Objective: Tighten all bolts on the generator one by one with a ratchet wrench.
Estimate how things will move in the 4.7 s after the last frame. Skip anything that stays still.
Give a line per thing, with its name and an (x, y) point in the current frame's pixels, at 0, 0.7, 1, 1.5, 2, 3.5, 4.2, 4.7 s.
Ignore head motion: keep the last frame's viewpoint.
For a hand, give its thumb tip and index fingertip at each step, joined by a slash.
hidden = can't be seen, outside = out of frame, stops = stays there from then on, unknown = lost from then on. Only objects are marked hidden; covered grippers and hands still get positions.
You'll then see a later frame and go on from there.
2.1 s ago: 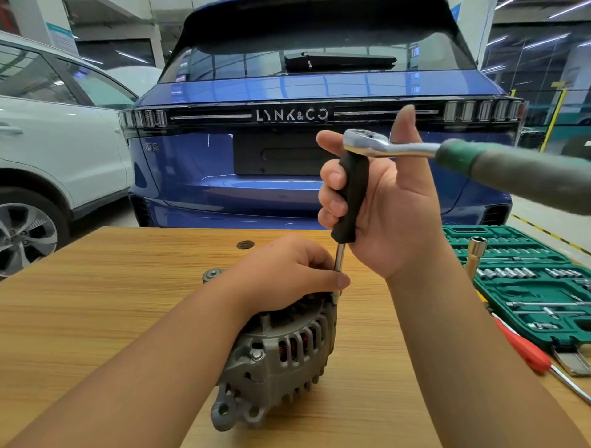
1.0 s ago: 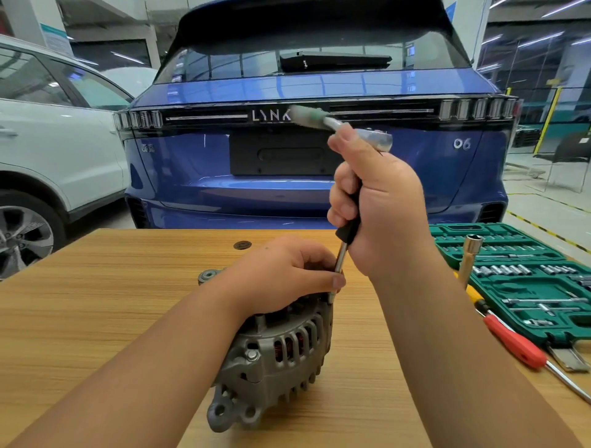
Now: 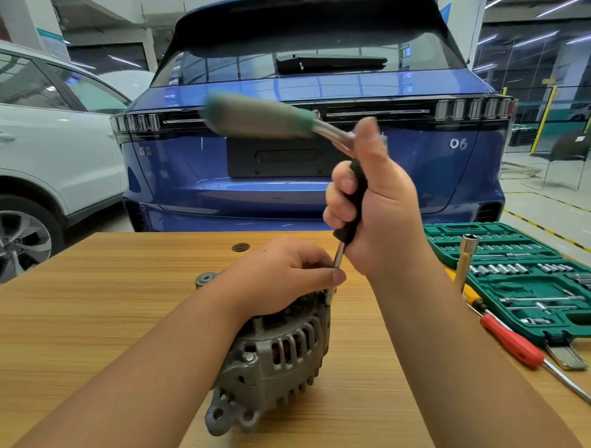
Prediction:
left hand: (346, 271)/(341, 278) (343, 269)/(335, 279) (346, 272)/(338, 279) (342, 274)/(335, 277) (346, 273)/(340, 275) (335, 246)/(340, 258) (345, 268)/(340, 272) (340, 281)/(336, 277)
right hand: (359, 127)/(329, 153) (355, 155)/(319, 119) (350, 131)/(323, 151) (309, 165)/(318, 114) (337, 136)/(325, 156) (312, 159)/(317, 117) (316, 145)/(314, 147) (349, 151)/(317, 121)

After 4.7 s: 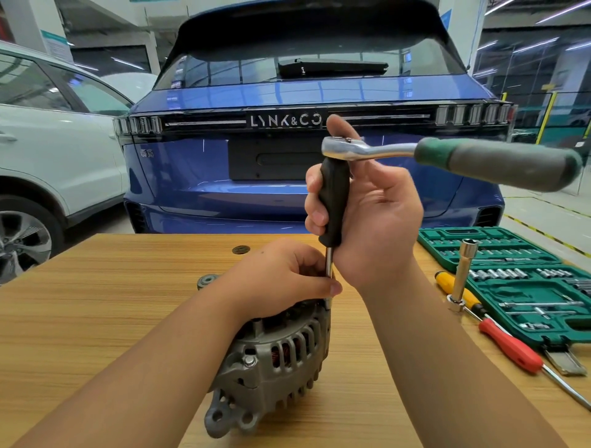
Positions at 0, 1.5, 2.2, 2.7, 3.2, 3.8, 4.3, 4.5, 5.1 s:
green-handled ratchet wrench with black socket driver extension: (346, 149) (360, 147) (339, 147) (350, 147) (349, 148) (350, 146) (350, 147) (363, 146) (341, 149)
right hand: (350, 157)/(319, 127) (322, 160)/(324, 130) (344, 138)/(327, 161) (319, 164)/(327, 120) (369, 134)/(320, 144) (320, 167)/(328, 129) (362, 134)/(322, 152) (331, 154)/(323, 152) (373, 146)/(312, 131)

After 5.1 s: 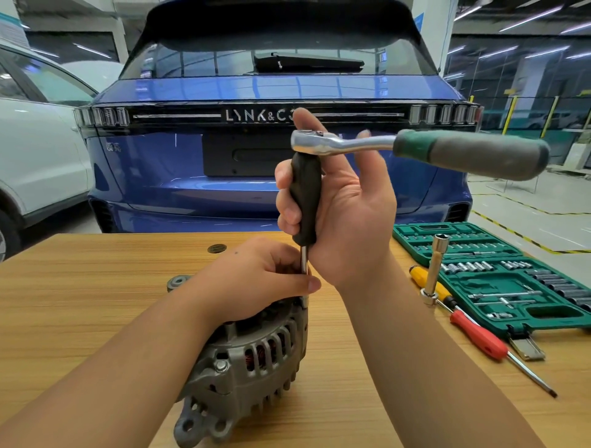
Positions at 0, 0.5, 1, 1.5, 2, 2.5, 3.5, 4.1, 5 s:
green-handled ratchet wrench with black socket driver extension: (316, 142) (319, 140) (327, 142) (332, 140) (324, 142) (322, 140) (314, 140) (332, 142) (327, 143)
right hand: (348, 139)/(286, 123) (294, 160)/(292, 134) (356, 135)/(290, 129) (297, 155)/(304, 115) (340, 129)/(297, 146) (293, 161)/(298, 125) (279, 168)/(290, 119) (305, 137)/(300, 157) (347, 150)/(285, 131)

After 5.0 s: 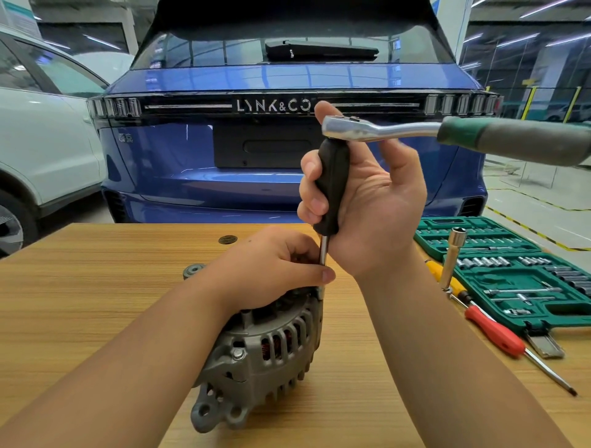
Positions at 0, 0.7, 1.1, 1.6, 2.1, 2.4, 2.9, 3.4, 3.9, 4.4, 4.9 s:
green-handled ratchet wrench with black socket driver extension: (348, 129) (347, 127) (349, 128) (358, 127) (356, 129) (365, 129) (351, 128) stops
right hand: (368, 137)/(304, 118) (316, 146)/(319, 103) (381, 125)/(306, 116) (327, 138)/(324, 116) (380, 140)/(318, 112) (340, 123)/(324, 145) (319, 144)/(321, 104) (323, 130)/(319, 144) (318, 150)/(323, 108) (379, 120)/(309, 130) (336, 155)/(309, 133)

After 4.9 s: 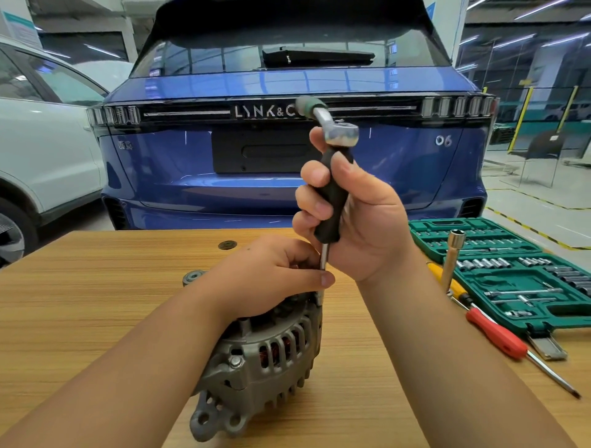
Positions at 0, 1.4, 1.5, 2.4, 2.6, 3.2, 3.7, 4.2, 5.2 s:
green-handled ratchet wrench with black socket driver extension: (341, 134) (343, 132) (340, 132) (349, 134) (340, 134) (352, 133) (347, 135) (341, 132) (354, 133)
right hand: (330, 161)/(304, 139) (322, 158)/(322, 115) (317, 158)/(320, 115) (321, 153)/(328, 116) (315, 155)/(319, 108) (332, 136)/(315, 129) (339, 147)/(315, 114) (322, 143)/(309, 135) (324, 140)/(311, 122)

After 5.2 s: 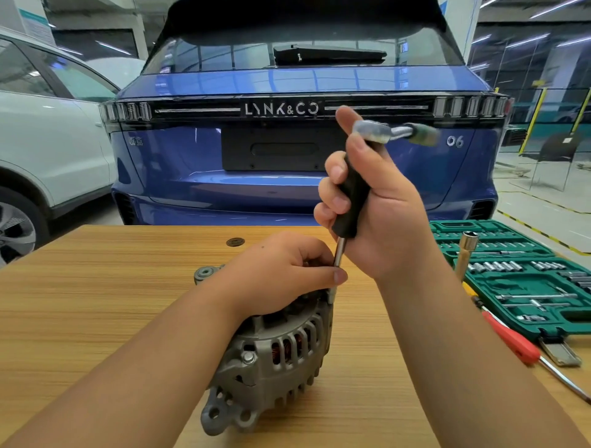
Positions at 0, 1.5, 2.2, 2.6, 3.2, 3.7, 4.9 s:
green-handled ratchet wrench with black socket driver extension: (372, 131) (375, 134) (365, 129) (358, 130) (366, 134) (380, 133) (366, 132)
right hand: (342, 138)/(328, 120) (390, 137)/(345, 110) (351, 151)/(336, 140) (339, 160)/(322, 122) (406, 126)/(321, 126) (363, 136)/(348, 116) (328, 147)/(334, 114)

